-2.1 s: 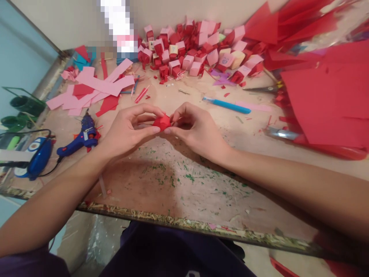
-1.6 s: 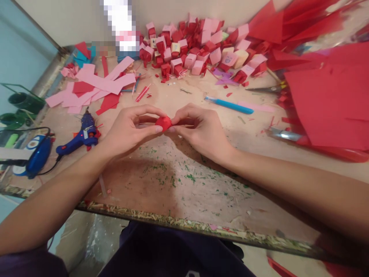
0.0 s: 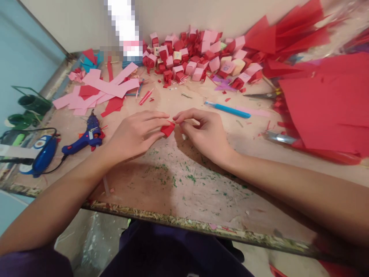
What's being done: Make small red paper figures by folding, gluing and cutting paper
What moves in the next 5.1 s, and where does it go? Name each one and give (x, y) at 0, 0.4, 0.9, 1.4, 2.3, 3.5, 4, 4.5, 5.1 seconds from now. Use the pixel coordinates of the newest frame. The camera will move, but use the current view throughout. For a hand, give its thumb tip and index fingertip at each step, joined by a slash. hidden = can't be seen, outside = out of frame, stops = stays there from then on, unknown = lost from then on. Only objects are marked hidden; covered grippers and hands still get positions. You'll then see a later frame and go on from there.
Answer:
small folded red paper figure: (168, 129) (168, 125) (165, 122) (171, 131) (172, 137) (165, 129) (166, 131) (165, 129) (160, 122)
left hand: (166, 133)/(172, 126) (168, 127)/(170, 121) (164, 114)/(163, 119) (175, 122)/(170, 128) (171, 140)/(170, 129) (174, 136)/(171, 125) (175, 136)/(173, 127) (172, 132)/(172, 128) (163, 125)/(166, 117)
right hand: (183, 125)/(175, 125) (169, 134)/(165, 115) (172, 128)/(168, 113) (178, 127)/(167, 125) (180, 130)/(169, 134) (162, 128)/(170, 130) (162, 131)/(169, 132) (161, 128)/(170, 133) (163, 137)/(162, 117)

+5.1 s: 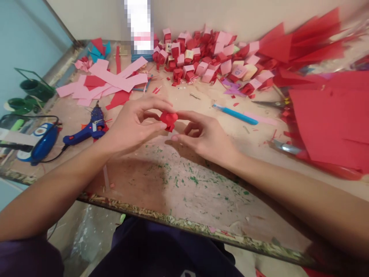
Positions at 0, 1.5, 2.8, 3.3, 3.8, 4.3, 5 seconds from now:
small folded red paper figure: (169, 120) (175, 129) (175, 124) (174, 123) (176, 124) (170, 123) (172, 123)
left hand: (172, 124)/(176, 116) (174, 133)/(180, 128) (177, 128)/(176, 124) (176, 128)/(175, 120) (178, 130)/(176, 122) (175, 127)/(175, 123) (174, 127)/(174, 121)
right hand: (170, 136)/(170, 116) (178, 136)/(173, 109) (180, 129)/(176, 109) (181, 128)/(178, 107) (180, 126)/(180, 110) (186, 130)/(175, 117) (196, 126)/(181, 122)

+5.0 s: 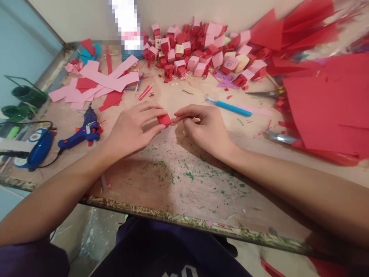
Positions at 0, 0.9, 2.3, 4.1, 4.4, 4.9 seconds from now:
small red paper square: (86, 84) (86, 84) (86, 84) (86, 84) (120, 97) (186, 123)
right hand: (189, 122)/(174, 118) (189, 121)/(174, 117) (197, 113)/(185, 109) (249, 164)/(230, 164) (248, 168)/(228, 168) (214, 175)/(194, 149)

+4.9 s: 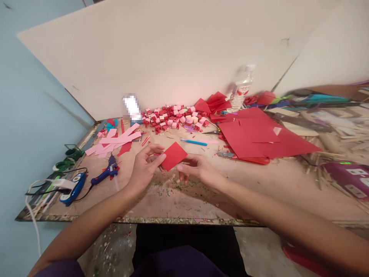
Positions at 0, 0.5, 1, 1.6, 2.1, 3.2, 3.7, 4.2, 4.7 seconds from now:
small red paper square: (172, 156) (175, 166) (182, 170) (178, 184) (180, 183) (179, 184) (180, 187) (178, 184) (174, 174)
left hand: (166, 154)/(163, 151) (171, 164)/(168, 162) (181, 171)/(180, 176) (178, 175)/(178, 176) (177, 172)/(177, 172) (176, 173)/(177, 174) (176, 174)/(179, 175) (175, 172)/(176, 174) (170, 163)/(168, 167)
right hand: (174, 168)/(170, 164) (178, 171)/(177, 171) (176, 171)/(181, 174) (172, 184)/(178, 185) (174, 173)/(177, 181) (172, 178)/(176, 181) (174, 174)/(182, 183) (173, 175)/(176, 184) (172, 180)/(173, 187)

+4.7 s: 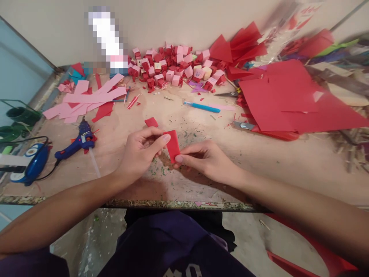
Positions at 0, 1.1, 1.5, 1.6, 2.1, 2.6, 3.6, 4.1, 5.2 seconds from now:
small red paper square: (172, 146) (181, 142) (178, 141) (179, 142) (182, 140) (181, 139) (177, 135) (177, 139) (181, 141)
left hand: (171, 135)/(168, 141) (181, 151)/(176, 144) (183, 156)/(181, 165) (184, 157)/(182, 166) (182, 153)/(177, 164) (180, 151)/(176, 158) (178, 141)/(176, 136) (179, 146)/(176, 132) (177, 145)/(175, 145)
right hand: (173, 159)/(174, 167) (181, 141)/(186, 152) (177, 151)/(179, 155) (176, 153)/(179, 157) (190, 134)/(193, 142) (193, 128)/(193, 141) (190, 133)/(187, 138) (185, 135)/(183, 137) (182, 141)/(179, 144)

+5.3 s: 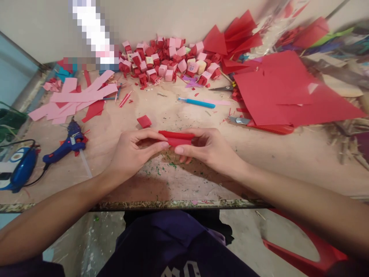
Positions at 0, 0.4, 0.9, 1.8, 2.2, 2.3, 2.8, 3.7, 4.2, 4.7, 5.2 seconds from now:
small red paper square: (176, 138) (174, 144) (174, 143) (174, 143) (174, 142) (174, 141) (172, 144) stops
left hand: (170, 144)/(167, 143) (170, 145)/(157, 137) (168, 142)/(169, 147) (169, 144)/(167, 155) (171, 144)/(170, 147) (172, 144)/(169, 147) (171, 141)/(170, 139) (170, 140)/(170, 142) (170, 141)/(169, 145) (168, 142)/(168, 148) (173, 144)/(172, 147)
right hand: (172, 148)/(169, 143) (171, 149)/(168, 147) (170, 152)/(168, 148) (170, 152)/(172, 157) (170, 149)/(172, 155) (171, 148)/(172, 155) (174, 142)/(167, 139) (172, 143)/(171, 150) stops

